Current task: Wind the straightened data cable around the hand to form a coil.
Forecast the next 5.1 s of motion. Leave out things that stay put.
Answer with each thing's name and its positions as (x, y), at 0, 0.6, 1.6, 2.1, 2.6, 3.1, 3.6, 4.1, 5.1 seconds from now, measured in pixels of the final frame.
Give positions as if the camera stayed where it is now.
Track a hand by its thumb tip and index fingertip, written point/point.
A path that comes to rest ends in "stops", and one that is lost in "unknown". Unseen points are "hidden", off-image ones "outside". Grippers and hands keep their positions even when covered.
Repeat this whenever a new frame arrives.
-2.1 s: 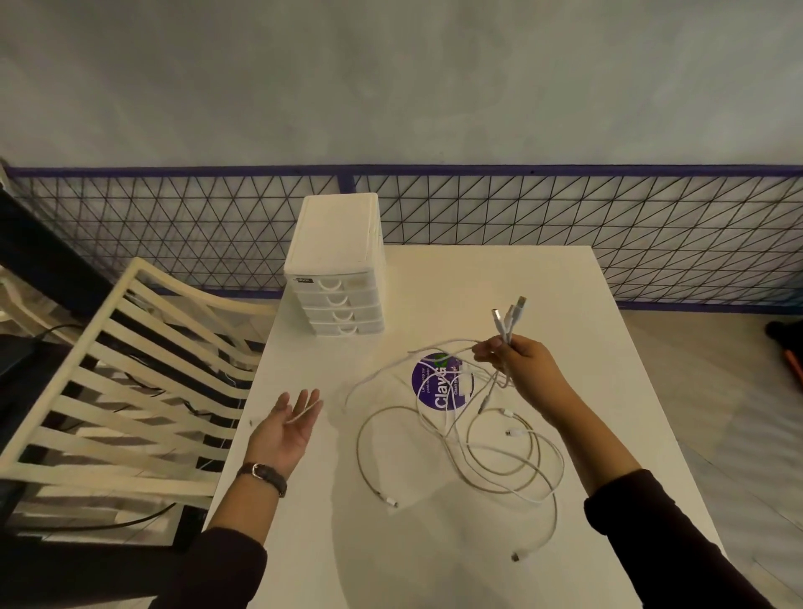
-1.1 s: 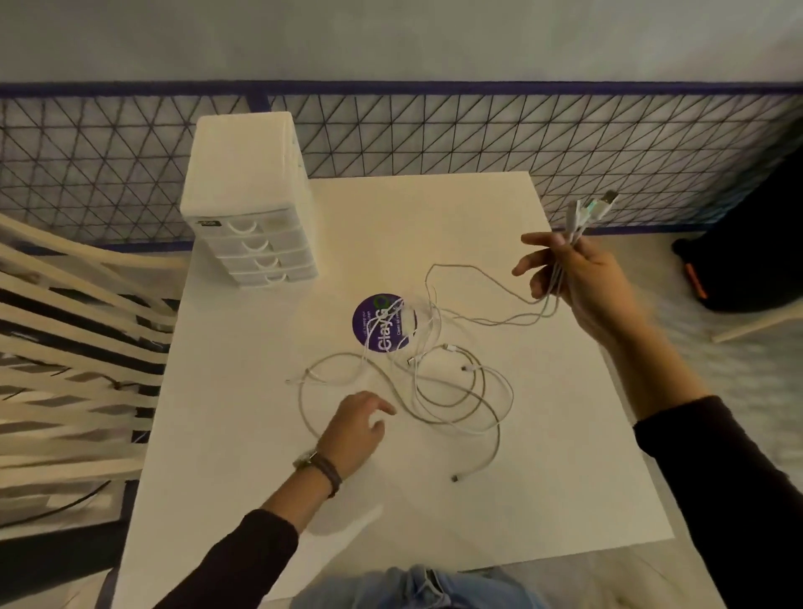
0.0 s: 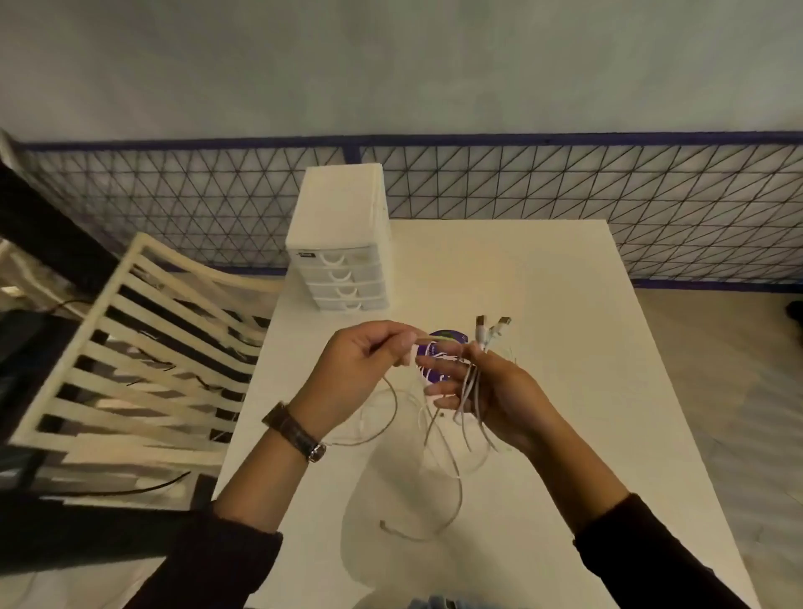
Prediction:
bunch of white USB data cables: (462, 402) (491, 399) (481, 401) (496, 394) (468, 250) (435, 78) (454, 93) (429, 115) (519, 203)
left hand: (411, 336)/(429, 338) (361, 412)/(370, 403) (441, 368)/(457, 359) (475, 364)/(471, 337) unknown
right hand: (467, 342)/(431, 351) (548, 264)/(516, 262) (495, 316)/(453, 319) (499, 237)/(485, 246) unknown

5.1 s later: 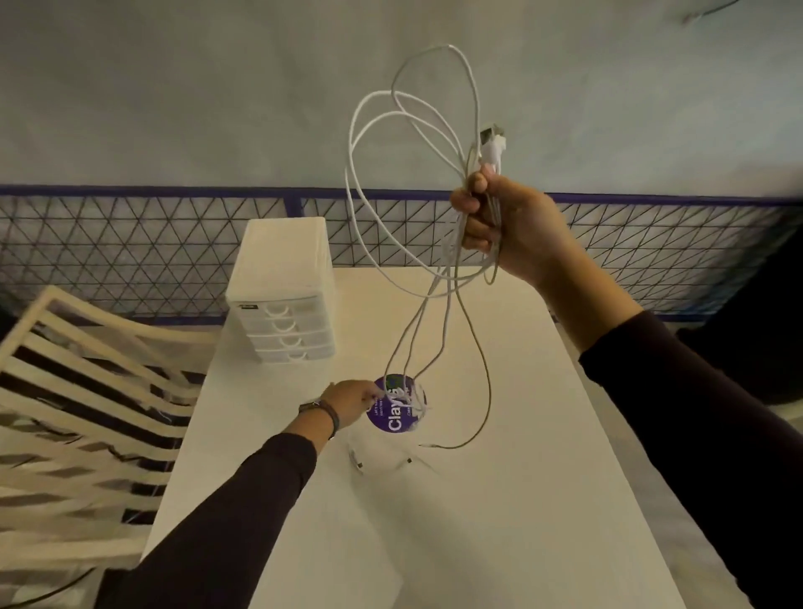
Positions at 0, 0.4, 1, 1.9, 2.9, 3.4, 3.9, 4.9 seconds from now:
bunch of white USB data cables: (452, 257) (536, 315) (509, 325) (445, 421) (453, 441) (427, 452) stops
left hand: (371, 398)/(377, 401) (296, 377)/(306, 376) (214, 389)/(219, 392) (293, 369)/(307, 350) (398, 411)/(407, 397) (400, 342)/(428, 333) (419, 345)/(424, 313) (412, 354)/(438, 354)
right hand: (477, 179)/(473, 194) (544, 239)/(543, 267) (517, 253)/(511, 276) (446, 341)/(427, 362) (445, 340)/(430, 356) (396, 366)/(392, 397) (395, 370)/(389, 413) (384, 370)/(389, 407)

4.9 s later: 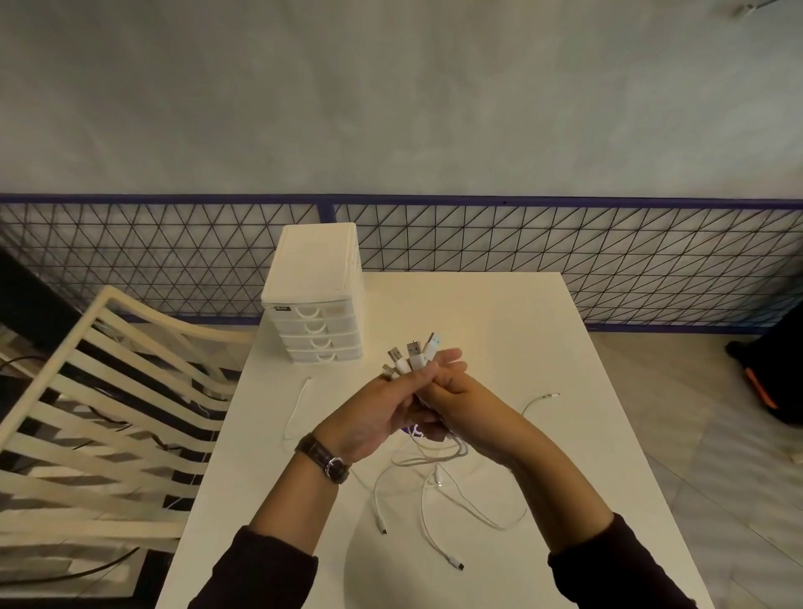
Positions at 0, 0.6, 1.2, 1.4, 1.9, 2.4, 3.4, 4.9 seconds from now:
bunch of white USB data cables: (449, 452) (445, 450) (434, 442) (440, 442) (435, 444) (435, 439) (418, 417) (413, 332)
left hand: (437, 358)/(464, 359) (395, 332)/(408, 339) (409, 331)/(428, 345) (405, 325)/(420, 343) (391, 314)/(411, 327) (417, 330)/(450, 337) (368, 285)/(416, 296) (216, 178)/(254, 157)
right hand: (409, 373)/(413, 409) (404, 379)/(400, 401) (395, 376)/(382, 385) (395, 376)/(385, 379) (393, 376)/(375, 391) (388, 372)/(377, 383) (377, 364)/(369, 371) (415, 345)/(411, 350)

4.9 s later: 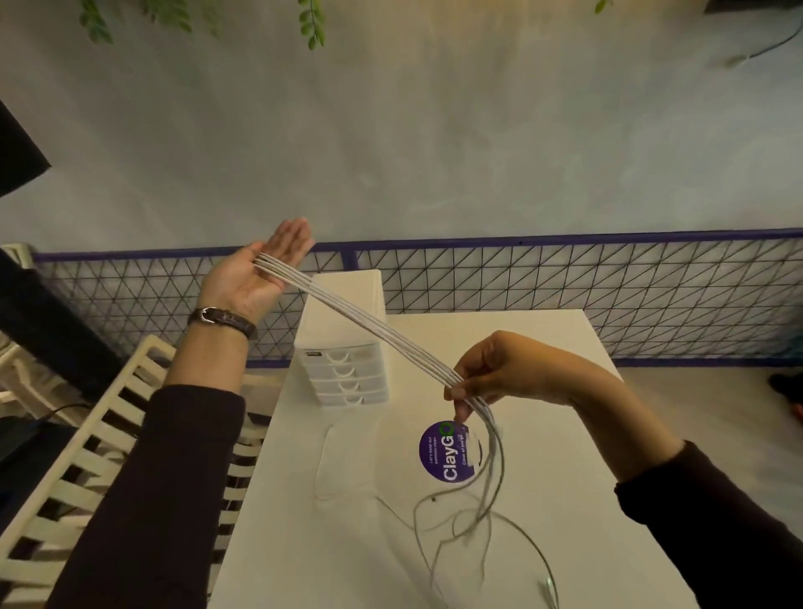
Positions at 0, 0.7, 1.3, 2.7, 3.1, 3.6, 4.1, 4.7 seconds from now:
bunch of white USB data cables: (445, 377) (463, 326) (453, 286) (415, 323) (412, 347) (421, 385) (432, 389) (442, 350)
left hand: (262, 241)/(297, 222) (227, 217)/(261, 198) (248, 189)/(284, 171) (403, 137)/(461, 166) (358, 149)/(405, 165) (324, 152)/(371, 159) (287, 193)/(329, 186) (209, 176)/(251, 161)
right hand: (448, 390)/(444, 395) (465, 331)/(463, 352) (461, 298)/(421, 297) (383, 254)/(366, 253) (390, 306)/(378, 315) (405, 377)/(393, 387) (427, 399)/(422, 411) (453, 364)/(439, 377)

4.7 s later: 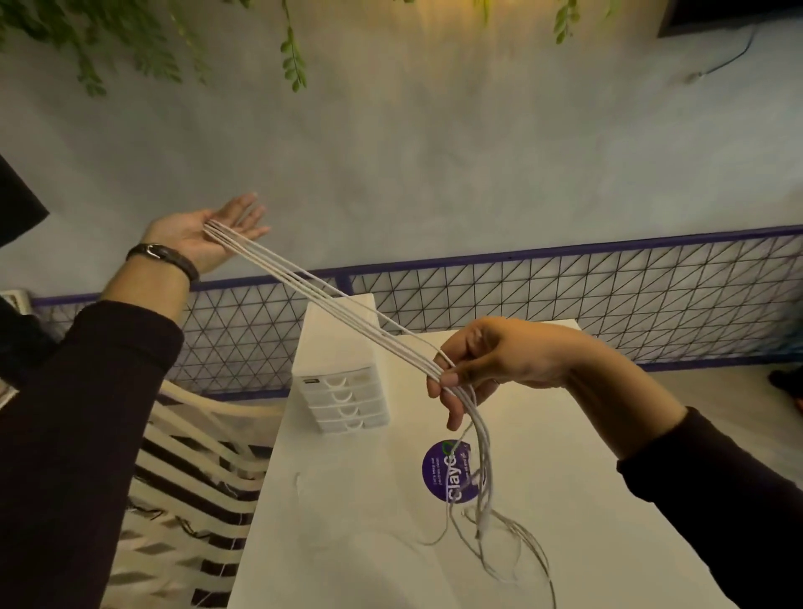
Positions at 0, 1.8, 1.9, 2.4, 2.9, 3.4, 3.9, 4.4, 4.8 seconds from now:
bunch of white USB data cables: (433, 370) (406, 393) (400, 398) (385, 497) (336, 366) (373, 394) (373, 391) (369, 393) (308, 385)
left hand: (203, 220)/(243, 203) (253, 320)/(270, 336) (333, 346)/(351, 387) (431, 423)/(420, 478) (336, 319)/(325, 369) (384, 354)/(374, 409) (376, 340)/(362, 396) (368, 349)/(356, 405) (303, 337)/(298, 393)
right hand: (441, 383)/(429, 397) (452, 403)/(456, 426) (439, 414)/(444, 434) (424, 453)/(428, 469) (462, 362)/(460, 390) (418, 382)/(405, 403) (413, 406)/(401, 417) (418, 400)/(395, 406) (474, 390)/(462, 397)

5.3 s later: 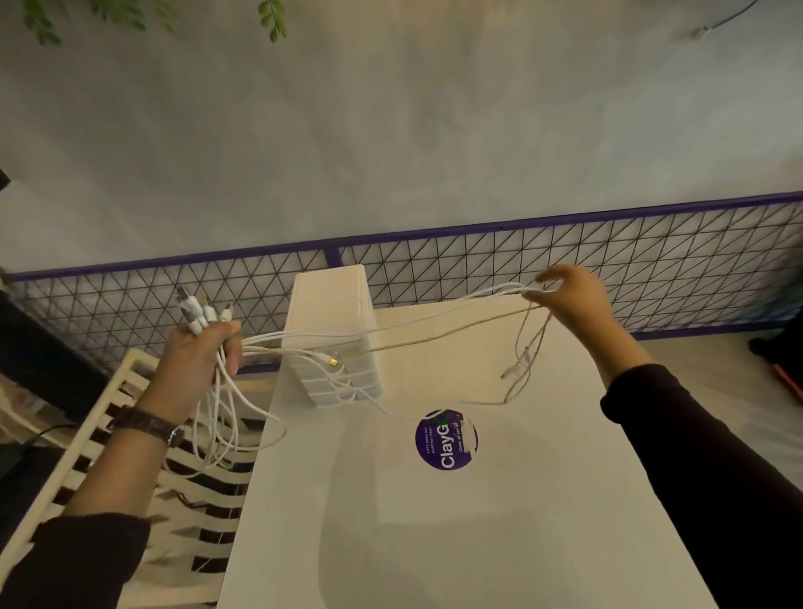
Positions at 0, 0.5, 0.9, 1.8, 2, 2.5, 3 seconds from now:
bunch of white USB data cables: (251, 358) (283, 394) (354, 407) (417, 451) (426, 462) (432, 464) (452, 483)
left hand: (231, 313)/(235, 365) (294, 341)/(290, 387) (374, 338)/(374, 387) (413, 314)/(459, 315) (417, 321)/(461, 315) (440, 355)/(464, 340) (409, 417)/(438, 353)
right hand: (528, 291)/(533, 281) (508, 357)/(512, 333) (374, 370)/(364, 377) (421, 346)/(388, 379) (389, 379)/(387, 415) (388, 394)/(386, 435) (398, 428)/(402, 468)

